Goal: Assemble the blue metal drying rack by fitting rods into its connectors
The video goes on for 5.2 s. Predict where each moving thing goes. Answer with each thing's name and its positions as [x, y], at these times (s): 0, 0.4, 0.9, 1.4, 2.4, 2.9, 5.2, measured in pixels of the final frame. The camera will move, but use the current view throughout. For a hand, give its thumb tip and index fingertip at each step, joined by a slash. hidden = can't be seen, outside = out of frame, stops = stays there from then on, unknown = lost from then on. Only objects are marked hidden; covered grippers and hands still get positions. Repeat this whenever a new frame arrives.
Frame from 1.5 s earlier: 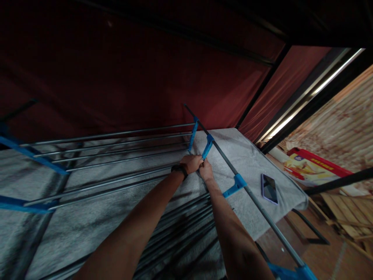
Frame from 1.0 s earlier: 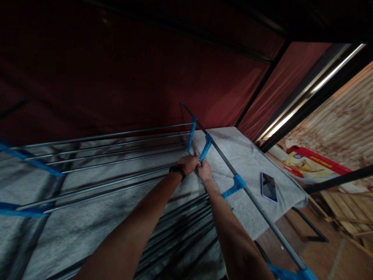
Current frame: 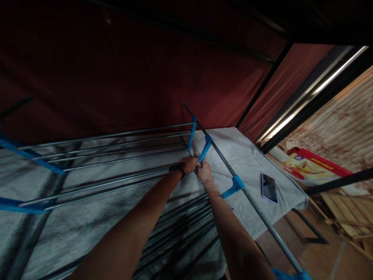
metal drying rack with blue connectors: [139, 165] [136, 169] [133, 176] [144, 169] [145, 171] [144, 172] [142, 172]
left hand: [199, 165]/[198, 166] [199, 165]/[199, 165] [93, 113]/[94, 110] [10, 129]/[19, 134] unknown
right hand: [200, 165]/[198, 160] [199, 166]/[198, 162] [181, 155]/[182, 157] unknown

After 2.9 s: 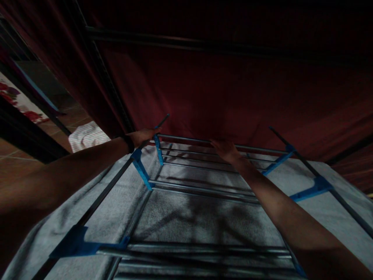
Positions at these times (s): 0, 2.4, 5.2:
right hand: [212, 145]/[207, 141] [281, 148]/[278, 146] [207, 162]/[198, 156]

